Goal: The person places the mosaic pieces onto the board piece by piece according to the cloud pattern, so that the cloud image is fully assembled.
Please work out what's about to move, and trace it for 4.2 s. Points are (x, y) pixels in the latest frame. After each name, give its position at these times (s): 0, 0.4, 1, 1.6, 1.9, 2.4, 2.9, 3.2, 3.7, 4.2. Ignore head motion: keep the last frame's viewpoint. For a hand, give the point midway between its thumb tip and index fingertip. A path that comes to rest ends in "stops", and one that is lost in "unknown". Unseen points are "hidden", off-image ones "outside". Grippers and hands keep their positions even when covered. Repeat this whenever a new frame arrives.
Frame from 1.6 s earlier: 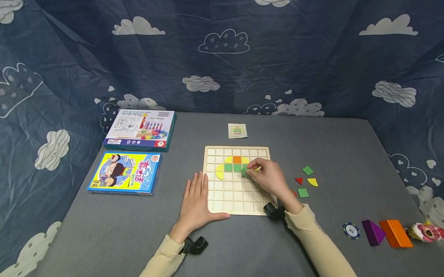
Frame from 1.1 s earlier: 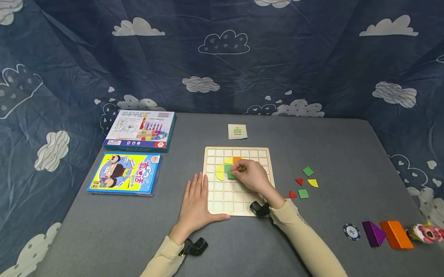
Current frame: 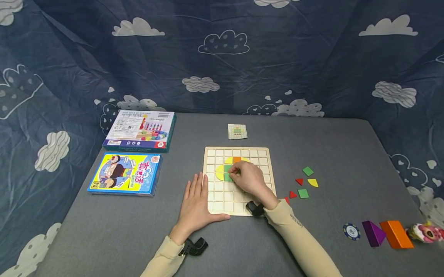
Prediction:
green square tile: (308, 171) (308, 171) (308, 171) (308, 171) (308, 171) (308, 171) (308, 171) (307, 170) (302, 169) (280, 168)
right hand: (236, 174) (236, 175) (239, 176) (287, 162) (306, 163) (312, 168) (313, 170) (311, 169) (307, 169) (284, 168)

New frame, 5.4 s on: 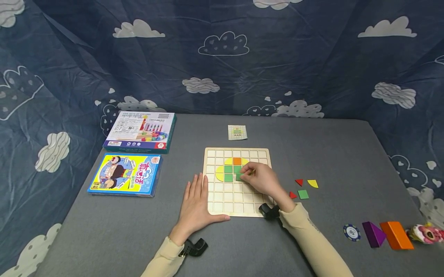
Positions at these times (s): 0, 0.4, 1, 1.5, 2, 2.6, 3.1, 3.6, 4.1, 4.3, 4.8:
right hand: (247, 174) (245, 175) (245, 175) (245, 175) (246, 176) (255, 176) (284, 176) (301, 187) (305, 194) (306, 195) (309, 197)

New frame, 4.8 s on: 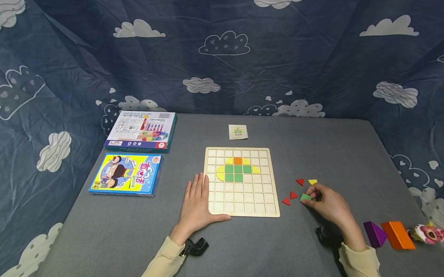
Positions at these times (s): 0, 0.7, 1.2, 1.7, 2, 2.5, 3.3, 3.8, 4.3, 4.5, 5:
green square tile: (305, 198) (303, 192) (281, 181) (258, 178) (252, 178) (247, 178) stops
right hand: (310, 197) (308, 190) (285, 181) (266, 176) (260, 175) (256, 175) (256, 174) (255, 177) (257, 177) (265, 177) (298, 174)

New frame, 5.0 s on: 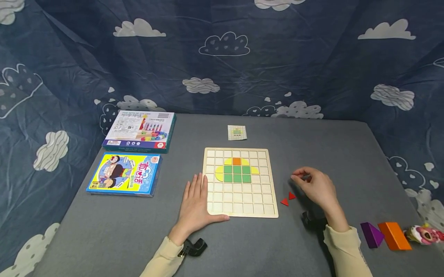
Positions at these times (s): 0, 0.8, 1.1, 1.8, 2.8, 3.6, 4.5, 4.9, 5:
yellow quarter-circle tile: (312, 183) (311, 183) (312, 183) (313, 185) (287, 177) (261, 176) (256, 179) stops
right hand: (297, 175) (315, 182) (317, 183) (318, 186) (292, 176) (267, 175) (263, 177) stops

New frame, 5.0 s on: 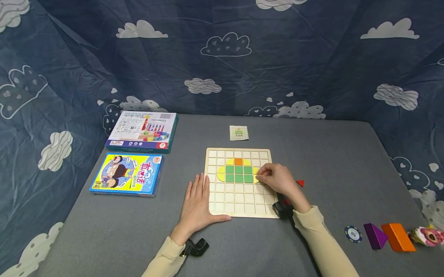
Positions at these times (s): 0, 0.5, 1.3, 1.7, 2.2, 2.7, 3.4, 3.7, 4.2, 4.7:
red triangle tile: (301, 183) (301, 183) (301, 183) (301, 183) (301, 183) (301, 182) (301, 184) (297, 184) (275, 182) (242, 185)
right hand: (264, 176) (263, 178) (264, 179) (282, 174) (306, 177) (307, 183) (306, 185) (303, 184) (281, 183) (249, 184)

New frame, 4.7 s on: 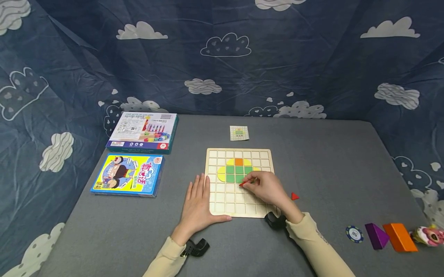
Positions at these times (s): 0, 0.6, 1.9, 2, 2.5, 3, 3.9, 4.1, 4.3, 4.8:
red triangle tile: (243, 185) (231, 187) stops
right hand: (249, 184) (237, 186) (237, 186) (237, 187) (255, 184) (289, 182) (298, 195) stops

